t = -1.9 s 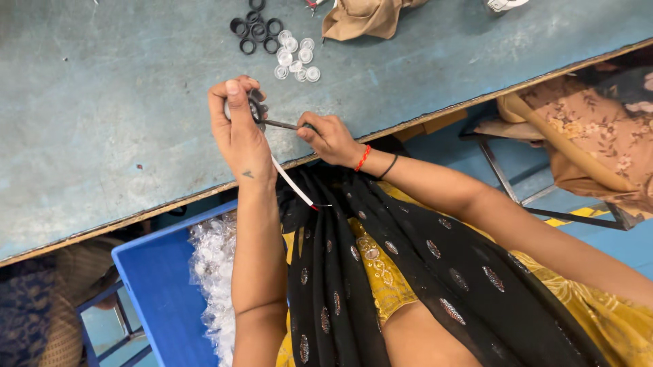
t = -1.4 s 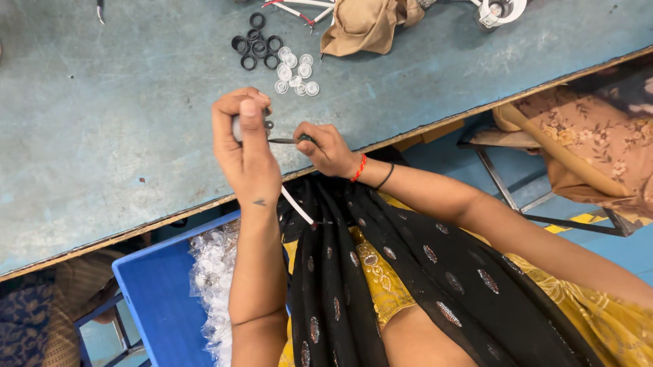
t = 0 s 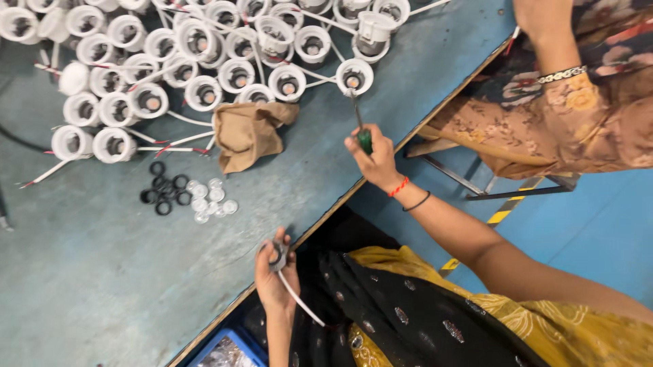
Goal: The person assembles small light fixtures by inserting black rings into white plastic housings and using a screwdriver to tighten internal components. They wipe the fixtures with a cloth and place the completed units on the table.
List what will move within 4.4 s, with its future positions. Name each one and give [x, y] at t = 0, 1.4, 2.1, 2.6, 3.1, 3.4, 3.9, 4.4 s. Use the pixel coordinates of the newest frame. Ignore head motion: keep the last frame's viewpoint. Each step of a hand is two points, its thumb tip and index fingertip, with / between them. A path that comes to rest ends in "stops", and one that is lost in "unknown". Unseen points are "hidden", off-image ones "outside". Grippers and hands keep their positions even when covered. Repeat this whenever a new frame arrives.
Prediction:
green-handled screwdriver: [361, 131] [367, 132] [424, 68] [398, 106] [398, 98] [389, 103] [351, 153] [349, 149]
grey LED module with white wire: [276, 255] [368, 115] [433, 38] [422, 45] stops
left hand: [268, 244]/[273, 239] [347, 197]/[344, 178] [337, 244]/[306, 216] unknown
right hand: [344, 143]/[352, 137] [372, 139]/[373, 126] [417, 82]/[425, 69] [405, 112]/[410, 98] [400, 106]/[406, 96] [384, 114]/[394, 107] [350, 161]/[357, 152] [361, 157]/[364, 142]

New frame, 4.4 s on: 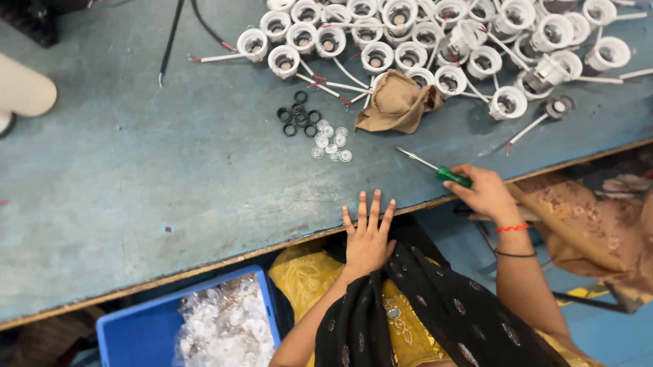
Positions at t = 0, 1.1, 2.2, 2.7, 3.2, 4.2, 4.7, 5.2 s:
green-handled screwdriver: [439, 171] [450, 151] [449, 155] [447, 154] [449, 154] stops
left hand: [393, 243]/[393, 200] [392, 250]/[386, 210] [385, 254]/[378, 216] [386, 254]/[378, 217] [386, 254]/[378, 218] [388, 251]/[381, 215] stops
right hand: [447, 184]/[455, 172] [453, 170]/[464, 158] [450, 175]/[461, 163] [450, 175]/[460, 164] [451, 175]/[461, 163] [455, 173]/[464, 162] stops

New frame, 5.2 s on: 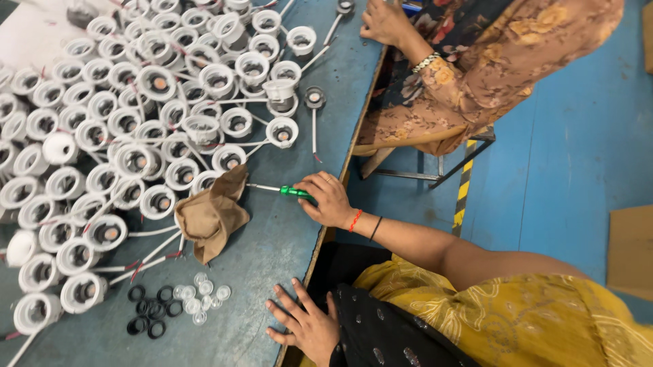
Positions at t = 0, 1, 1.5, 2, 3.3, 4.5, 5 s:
green-handled screwdriver: [283, 190] [292, 168] [288, 161] [289, 175] [270, 200] [293, 194] [288, 193]
black plastic ring: [137, 325] [137, 325] [137, 325] [137, 325] [137, 325] [146, 319] [155, 317]
left hand: [327, 292]/[291, 279] [324, 287]/[289, 271] [320, 281]/[285, 265] [325, 279]/[290, 264] [318, 275]/[284, 262] [161, 310]/[150, 313] [171, 319]/[156, 321]
right hand: [301, 199]/[297, 187] [301, 193]/[295, 179] [276, 187]/[265, 156] [272, 213]/[261, 198] [246, 244]/[232, 237] [274, 211]/[270, 196] [264, 208]/[263, 194]

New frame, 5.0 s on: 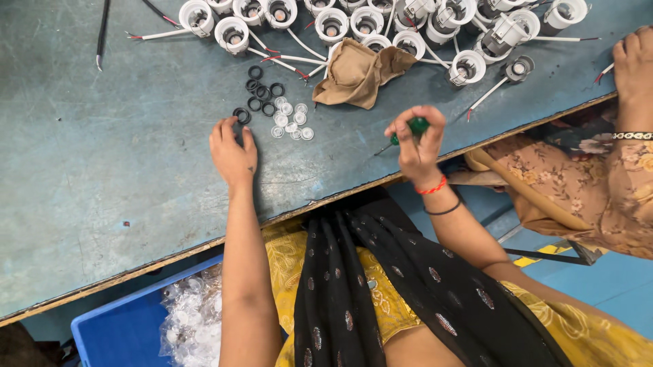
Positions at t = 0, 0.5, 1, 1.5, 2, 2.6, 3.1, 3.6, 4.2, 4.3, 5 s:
green-handled screwdriver: [400, 137] [418, 109] [401, 113] [409, 112] [400, 104] stops
white light housing with wire: [232, 35] [232, 35] [228, 34] [232, 105] [295, 181] [297, 179] [315, 178] [309, 177] [317, 154] [319, 150] [337, 144]
left hand: [245, 129]/[236, 119] [222, 88]/[212, 83] [224, 42]/[216, 49] [229, 127]/[217, 127] [281, 184]/[280, 179] [259, 179]/[263, 171] [282, 179]/[279, 178] [278, 176]/[271, 182] [277, 166]/[277, 169] [279, 165]/[279, 168] [318, 154]/[310, 148]
right hand: [403, 120]/[419, 109] [438, 108]/[450, 109] [414, 122]/[417, 118] [416, 121]/[420, 117] [308, 172]/[297, 162] [329, 159]/[310, 163] [324, 170]/[318, 161] [312, 178]/[311, 163] [312, 169]/[313, 150] [314, 167]/[314, 147] [321, 152]/[316, 144]

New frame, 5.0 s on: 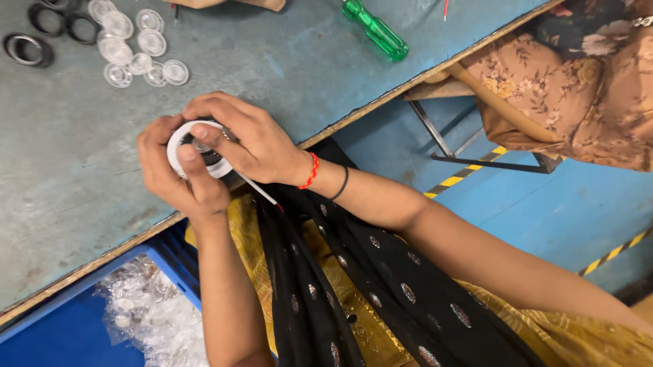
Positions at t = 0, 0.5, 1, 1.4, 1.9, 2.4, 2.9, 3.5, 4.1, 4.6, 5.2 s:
white light housing with wire: [201, 149] [194, 150] [188, 149] [190, 149] [195, 141] [189, 146] [200, 150] [193, 152] [176, 138] [160, 127] [139, 143]
tan cloth: [230, 3] [230, 3] [230, 3] [230, 3] [230, 3] [230, 3] [230, 3] [230, 3] [230, 3] [266, 129] [290, 215]
left hand: [187, 146]/[181, 122] [175, 156]/[173, 125] [120, 161]/[120, 126] [159, 149]/[160, 126] [169, 149]/[164, 127] [162, 150]/[168, 127] [185, 149]/[183, 132] [148, 166]/[171, 139] [180, 147]/[156, 120] [137, 132]/[135, 105] [103, 152]/[125, 118]
right hand: [199, 135]/[191, 113] [198, 130]/[184, 117] [209, 107]/[179, 117] [189, 142]/[174, 118] [200, 120]/[186, 109] [195, 134]/[185, 113] [199, 148]/[188, 119] [200, 135]/[185, 114] [205, 124]/[182, 108] unknown

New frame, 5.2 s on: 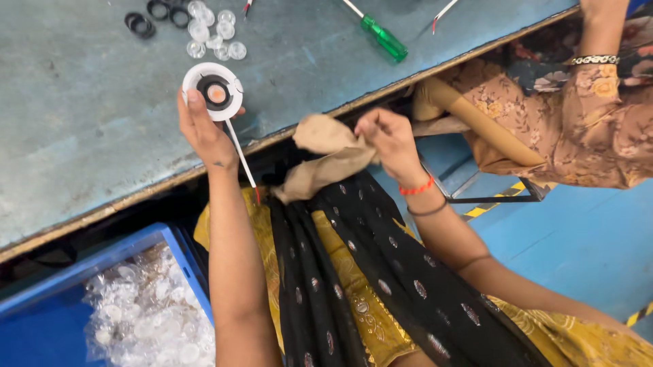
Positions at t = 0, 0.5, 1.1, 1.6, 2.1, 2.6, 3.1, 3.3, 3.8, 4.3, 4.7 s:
white light housing with wire: [212, 92] [236, 123] [244, 200] [236, 191] [177, 118] [170, 122] [235, 103] [241, 101] [241, 103] [237, 105] [235, 108]
tan cloth: [329, 155] [288, 101] [301, 152] [281, 195] [310, 150] [302, 150] [315, 133] [312, 145] [265, 108] [249, 109] [287, 158]
left hand: [189, 91]/[204, 73] [218, 112]/[247, 101] [220, 182]/[269, 184] [209, 169]/[251, 167] [169, 116]/[182, 106] [200, 118]/[215, 114] [196, 89]/[221, 87] [196, 84]/[226, 81] [196, 81]/[223, 84] [192, 82]/[217, 86] [192, 88]/[216, 90]
right hand: [362, 118]/[360, 127] [309, 38]/[305, 44] [336, 157]/[344, 116] [340, 184]/[346, 181] [337, 102]/[353, 101] [315, 97]/[325, 75] [306, 121]/[284, 89] [264, 121]/[231, 112] [263, 131]/[238, 112] [262, 133]/[236, 110] [253, 135]/[227, 115]

